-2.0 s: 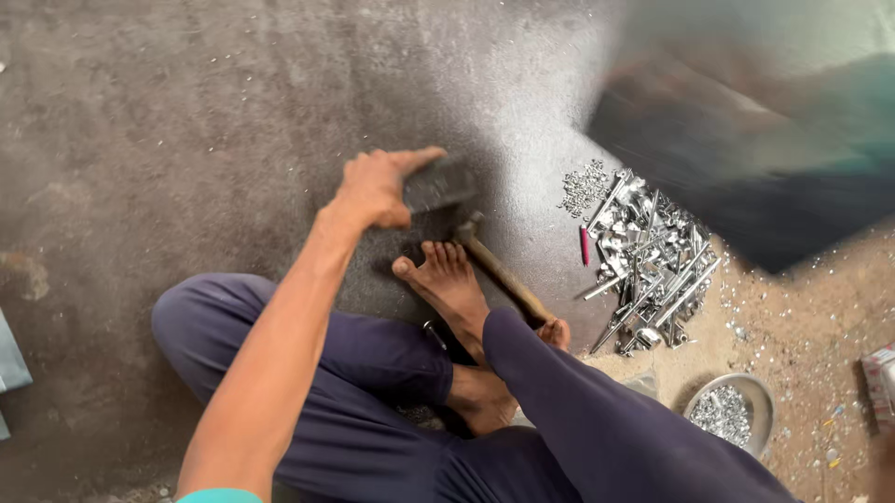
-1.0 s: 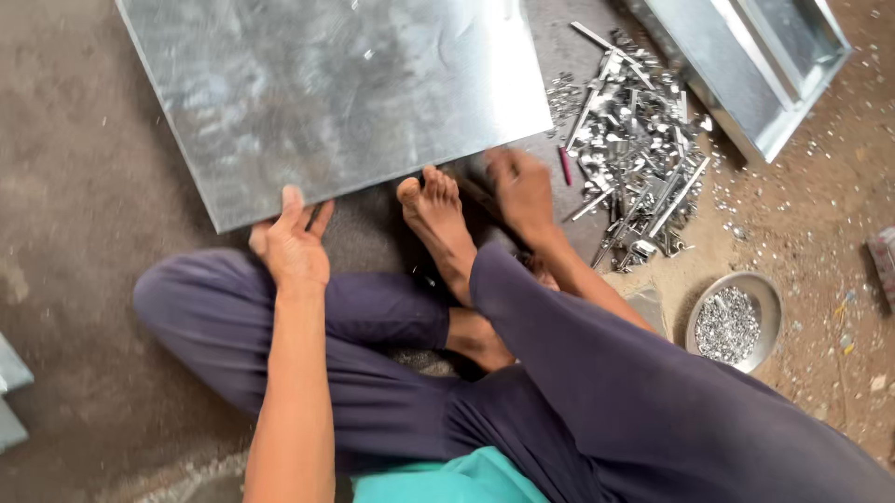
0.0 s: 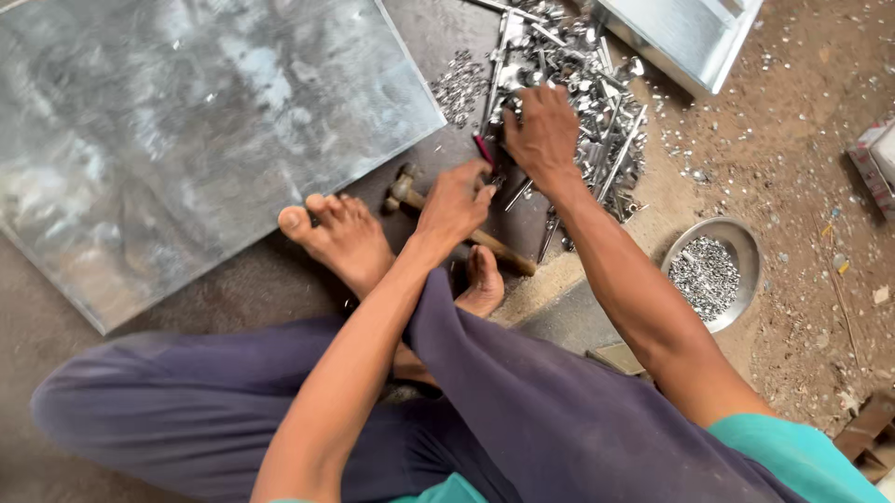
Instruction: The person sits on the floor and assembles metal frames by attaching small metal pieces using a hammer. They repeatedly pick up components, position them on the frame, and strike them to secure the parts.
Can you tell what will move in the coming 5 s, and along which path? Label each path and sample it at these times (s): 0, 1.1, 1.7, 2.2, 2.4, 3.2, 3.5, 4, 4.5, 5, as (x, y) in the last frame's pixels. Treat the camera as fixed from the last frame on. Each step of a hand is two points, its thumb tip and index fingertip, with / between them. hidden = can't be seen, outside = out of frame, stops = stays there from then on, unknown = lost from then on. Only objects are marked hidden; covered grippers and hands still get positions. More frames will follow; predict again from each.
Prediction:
wooden-handled hammer: (464, 228) (464, 228) (464, 228) (464, 228) (531, 255) (522, 248) (532, 221) (542, 217) (282, 253) (282, 253)
left hand: (489, 191)/(487, 173) (458, 202)/(444, 156) (454, 215)/(436, 205) (477, 212)/(474, 208) (482, 214)/(481, 201) (471, 195)/(468, 170) (460, 190)/(459, 173) (464, 188)/(463, 180) (456, 189)/(461, 174) (212, 188)/(164, 141)
right hand: (508, 114)/(521, 100) (476, 146)/(481, 130) (629, 224)/(629, 212) (608, 227)/(612, 226) (590, 244)/(588, 239) (542, 274)/(551, 252) (546, 270)/(545, 259) (544, 267)/(545, 262) (560, 229)/(572, 208) (575, 223)/(596, 199)

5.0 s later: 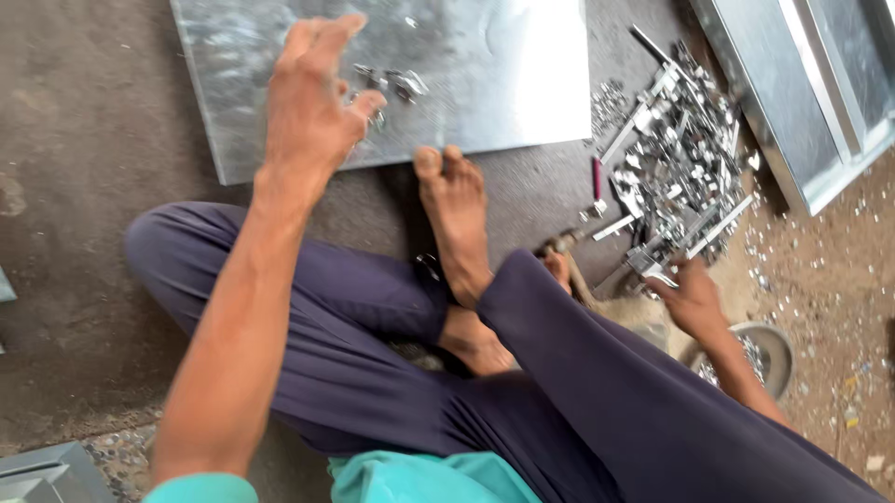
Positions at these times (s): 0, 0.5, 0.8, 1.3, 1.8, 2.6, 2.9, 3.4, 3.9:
steel latch rod with hasp: (657, 268) (607, 92) (475, 84) (464, 106) (411, 189) (477, 61) (473, 58) (452, 61) (401, 98)
small steel guide bracket: (378, 117) (362, 105) (373, 113) (431, 137) (410, 225) hidden hidden (492, 54) (403, 58)
small steel guide bracket: (369, 77) (369, 77) (369, 77) (369, 77) (401, 94) (430, 51) (431, 65) (409, 82) (395, 121)
small steel latch staple: (406, 87) (406, 87) (406, 87) (406, 87) (406, 87) (427, 113) stops
left hand: (378, 104)/(364, 44) (366, 115)/(367, 107) (379, 125)/(372, 103) (380, 86)/(378, 73) (391, 90)/(398, 87) (414, 118)/(431, 99) (410, 107)/(429, 94) (439, 120)/(440, 101) (386, 143)/(383, 122)
right hand: (647, 279)/(674, 266) (603, 142)/(591, 142) (478, 123)/(468, 127) (485, 131)/(471, 138) (447, 183)/(440, 197) (498, 76)/(482, 58) (488, 90)/(473, 72) (472, 105)/(459, 81) (440, 100)/(431, 82)

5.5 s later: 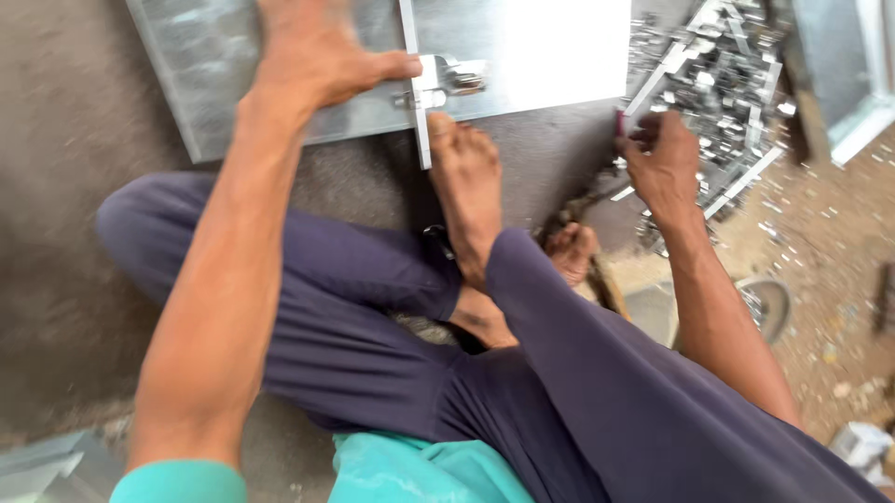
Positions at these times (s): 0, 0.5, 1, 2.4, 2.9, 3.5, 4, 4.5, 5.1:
pink marker pen: (621, 126) (484, 89) (426, 100) hidden hidden (486, 30) (455, 55) (476, 81) (473, 63)
steel latch rod with hasp: (420, 77) (408, 79) (393, 74) (389, 69) (385, 69) (385, 75) (373, 82) (378, 77) (392, 72)
small steel guide bracket: (422, 99) (411, 95) (401, 93) (402, 91) (400, 96) (398, 102) (395, 107) hidden hidden
left hand: (407, 69)/(346, 18) (424, 68)/(381, 66) (418, 64)/(384, 58) (423, 59)/(386, 49) (422, 63)/(386, 46) (420, 62)/(379, 34) (409, 42)/(372, 13) (453, 79)/(446, 40) (453, 81)/(451, 51)
right hand: (629, 131)/(645, 117) (498, 87)/(502, 73) (437, 97)/(434, 78) unknown

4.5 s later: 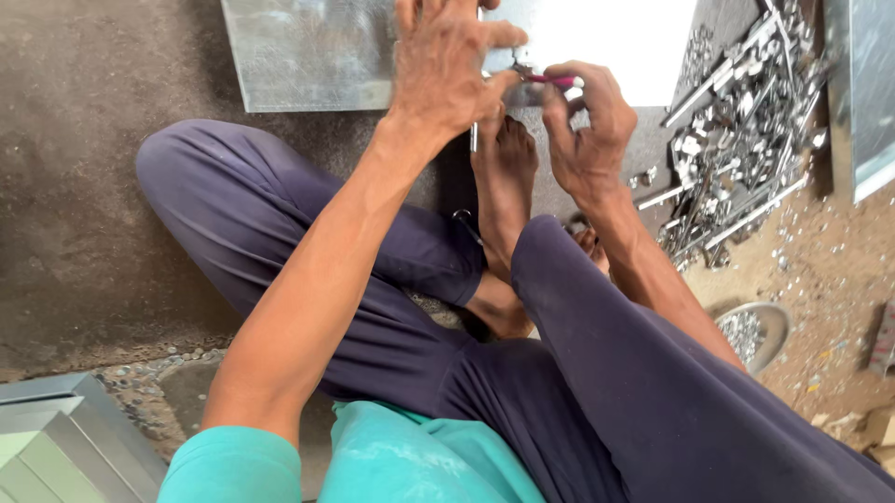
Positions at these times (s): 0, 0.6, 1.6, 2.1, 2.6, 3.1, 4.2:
large galvanized metal panel: (461, 53) (461, 53) (461, 53) (453, 42) (484, 47) (461, 44) (461, 44)
wooden-handled hammer: (594, 251) (594, 251) (594, 251) (594, 251) (594, 251) (594, 251) (647, 214)
pink marker pen: (554, 81) (547, 66) (537, 123) stops
steel latch rod with hasp: (482, 59) (480, 62) outside outside stops
small steel latch staple: hidden hidden (588, 142) (564, 114) stops
steel punch with round head: (466, 224) (466, 224) (466, 224) (466, 224) (466, 224) (449, 206) (376, 143)
right hand: (549, 85)/(550, 72) (548, 68)/(548, 56) (580, 127)/(581, 123) (658, 64)/(638, 78) (656, 92)/(653, 106) (566, 119)/(571, 114) (477, 83)/(472, 120)

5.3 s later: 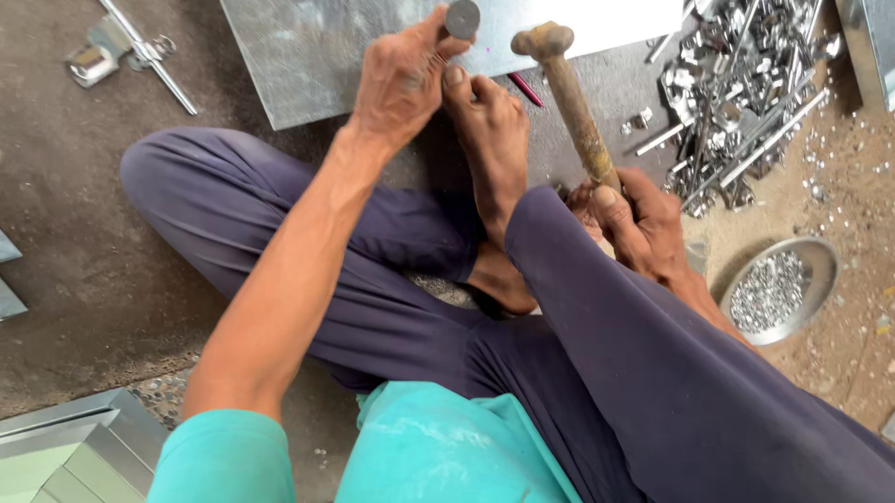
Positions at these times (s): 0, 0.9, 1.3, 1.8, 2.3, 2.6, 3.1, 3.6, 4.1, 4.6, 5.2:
large galvanized metal panel: (427, 42) (427, 42) (427, 42) (427, 42) (427, 42) (427, 42) (427, 42) (427, 42) (442, 25) (440, 42) (440, 42)
wooden-handled hammer: (578, 119) (608, 114) (720, 128) (604, 113) (745, 118) (742, 113) (680, 96) (721, 117) (730, 20) (495, 46) (630, 18)
steel punch with round head: (453, 31) (471, 21) (506, 32) (504, 0) (553, 11) (565, 10) (570, 3) (581, 7) outside outside outside
left hand: (464, 45)/(459, 9) (477, 28)/(476, 16) (503, 48)/(507, 0) (520, 9)/(521, 1) (557, 11)/outside outside/(558, 0) (563, 27)/(562, 8) (573, 27)/(562, 22) (184, 8)/outside outside outside
right hand: (454, 78)/(467, 88) (621, 204)/(620, 210) (680, 208)/(655, 210) (639, 189)/(625, 207) (664, 180)/(649, 196) (530, 99)/(539, 116) (692, 187)/(668, 204) (648, 175)/(627, 197) (661, 33)/(691, 35) (528, 122)/(529, 109) (616, 100)/(612, 125)

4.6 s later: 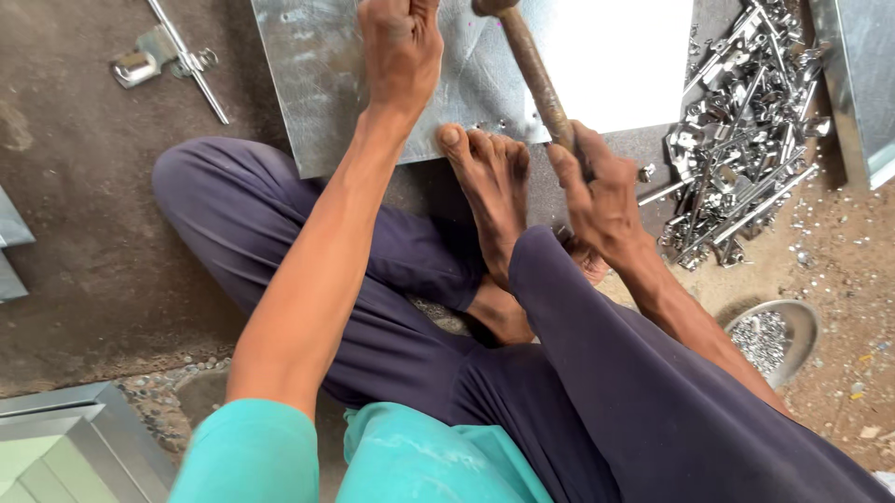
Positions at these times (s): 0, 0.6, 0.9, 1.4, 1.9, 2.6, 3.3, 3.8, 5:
wooden-handled hammer: (536, 77) (670, 63) (599, 72) (667, 63) (688, 73) (614, 221) (614, 221) (614, 221) hidden
steel latch rod with hasp: (171, 42) (171, 42) (171, 42) (171, 42) (171, 42) (171, 42) (174, 66) (163, 86) (175, 81)
small steel guide bracket: outside outside outside outside outside outside outside (172, 16) hidden
small steel guide bracket: (193, 63) (193, 63) (193, 63) (193, 63) (193, 63) (193, 63) (187, 89) (174, 126) (173, 78)
steel punch with round head: (372, 11) (492, 13) (495, 16) (517, 9) (529, 7) hidden hidden hidden hidden
left hand: outside/(416, 10) outside outside outside outside (284, 106)/(255, 97) (205, 103)/(167, 72) (170, 124)/(110, 78) (491, 156)/(491, 132)
right hand: (563, 150)/(563, 137) (653, 137)/(645, 159) (628, 140)/(619, 150) (665, 138)/(649, 134) (649, 153)/(640, 148) (623, 234)/(636, 204) (662, 114)/(670, 105) (670, 110)/(679, 112) (498, 161)/(504, 147)

